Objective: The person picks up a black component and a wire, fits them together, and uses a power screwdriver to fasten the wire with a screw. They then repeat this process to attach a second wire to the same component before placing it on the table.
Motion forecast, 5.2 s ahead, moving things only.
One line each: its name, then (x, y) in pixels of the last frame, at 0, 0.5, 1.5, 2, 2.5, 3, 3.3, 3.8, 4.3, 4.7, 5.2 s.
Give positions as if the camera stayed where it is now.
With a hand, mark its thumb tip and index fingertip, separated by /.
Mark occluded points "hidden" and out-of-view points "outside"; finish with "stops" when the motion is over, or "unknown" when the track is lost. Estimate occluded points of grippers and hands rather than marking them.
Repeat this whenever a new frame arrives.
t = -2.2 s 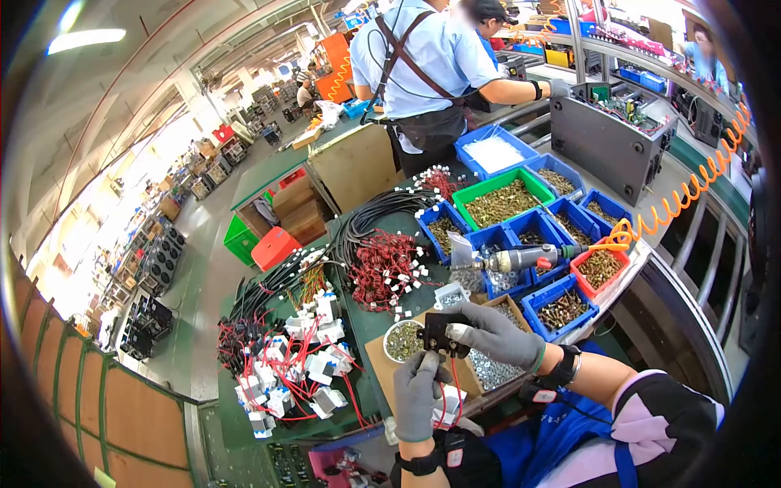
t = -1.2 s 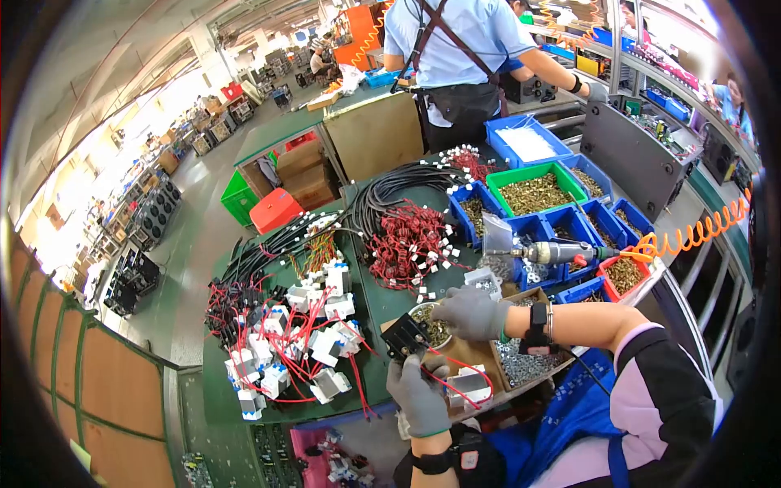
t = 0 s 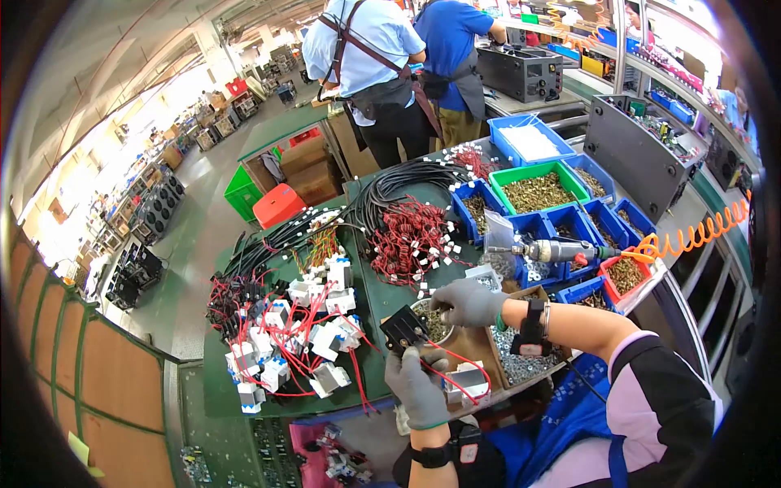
black terminal block with red wires and attached white switch: (404, 329) (401, 331) (442, 325) (448, 324) (455, 324) (421, 335) (413, 336) (414, 333) (441, 332) (447, 322) (455, 325)
left hand: (411, 347)/(414, 338) (409, 348)/(411, 338) (451, 341)/(453, 332) (458, 338)/(461, 330) (454, 341)/(459, 332) (423, 353)/(429, 347) (416, 354)/(421, 346) (417, 353)/(422, 345) (450, 339)/(455, 333) stops
right hand: (448, 318)/(435, 308) (454, 301)/(446, 293) (459, 321)/(440, 305) (461, 341)/(439, 317) (484, 320)/(460, 298) (467, 311)/(452, 304) (449, 320)/(437, 315) (446, 308)/(435, 294) (451, 331)/(431, 315) (464, 344)/(440, 329) (535, 355)/(528, 344)

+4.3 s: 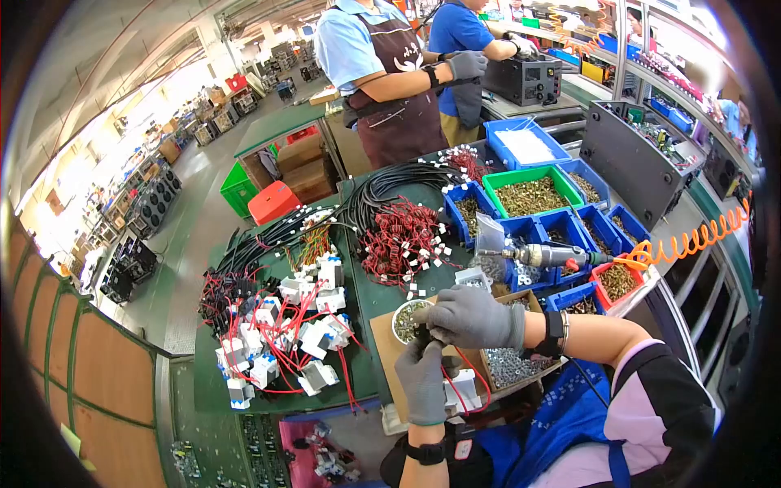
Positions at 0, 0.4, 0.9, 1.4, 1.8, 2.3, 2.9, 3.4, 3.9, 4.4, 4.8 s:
black terminal block with red wires and attached white switch: (427, 333) (434, 323) (442, 327) (446, 327) (451, 331) (449, 335) (449, 333) (449, 333) (447, 337) hidden hidden
left hand: (436, 341)/(442, 335) (438, 341)/(445, 335) (440, 345)/(446, 338) (444, 347)/(447, 339) (456, 344)/(459, 337) stops
right hand: (437, 332)/(417, 316) (450, 346)/(426, 331) (523, 359)/(516, 347) (508, 333)/(499, 319) (460, 341)/(451, 324) (463, 341)/(451, 330) (464, 341)/(442, 324) (461, 342)/(437, 320) (461, 343)/(451, 332) (458, 345)/(450, 338) (462, 348)/(452, 338)

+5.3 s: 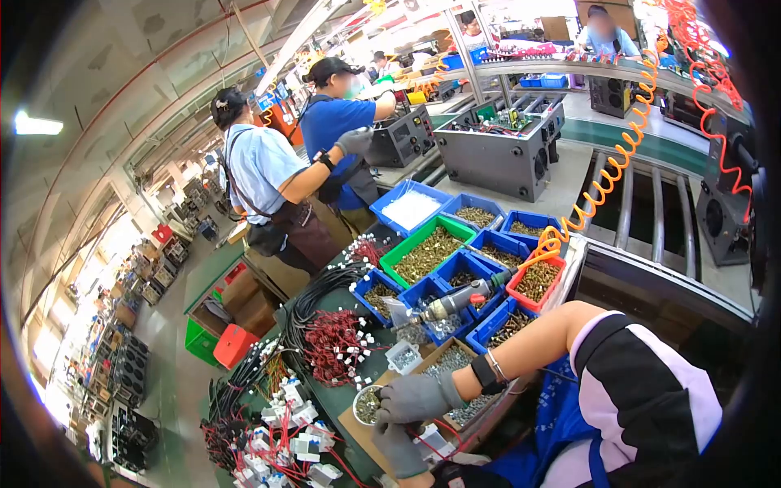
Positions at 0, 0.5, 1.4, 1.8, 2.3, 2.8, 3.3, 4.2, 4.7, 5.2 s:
pneumatic screwdriver with orange coiled hose: (458, 301) (458, 301) (458, 301) (458, 301) (458, 301) (457, 301) (453, 294) (432, 370) (427, 370) (417, 368)
right hand: (401, 418)/(387, 415) (401, 416)/(385, 412) (399, 414)/(388, 411) (402, 413)/(389, 405) (468, 288)/(460, 310) (473, 281)/(468, 295) (456, 276)/(460, 285) (395, 392)/(387, 370) (391, 390)/(385, 366) (386, 384)/(379, 367)

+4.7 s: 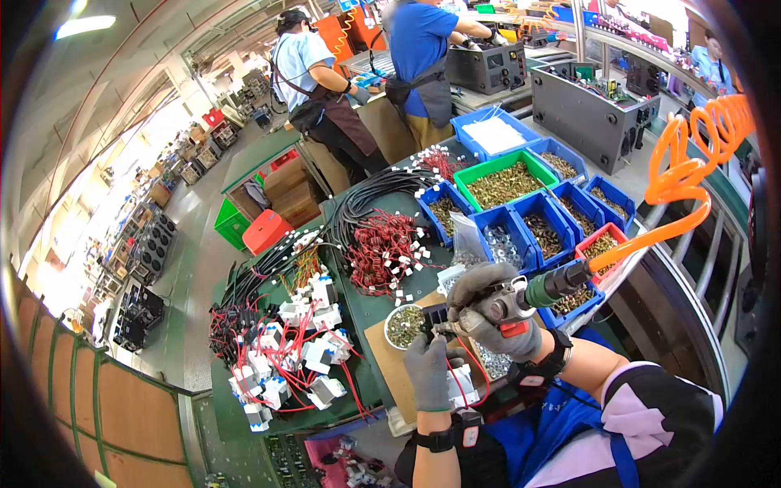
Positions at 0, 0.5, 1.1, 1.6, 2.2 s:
black terminal block with red wires and attached white switch: (436, 321) (435, 321) (436, 321) (407, 324) (231, 413)
pneumatic screwdriver with orange coiled hose: (503, 306) (492, 300) (485, 294) (632, 338) (671, 289)
left hand: (441, 337)/(445, 335) (441, 338)/(444, 339) (441, 336)/(446, 334) (415, 347)/(414, 335) (244, 435)/(239, 424)
right hand: (463, 319)/(467, 289) (459, 310)/(458, 287) (450, 308)/(445, 288) (623, 360)/(644, 303) (682, 280)/(670, 252)

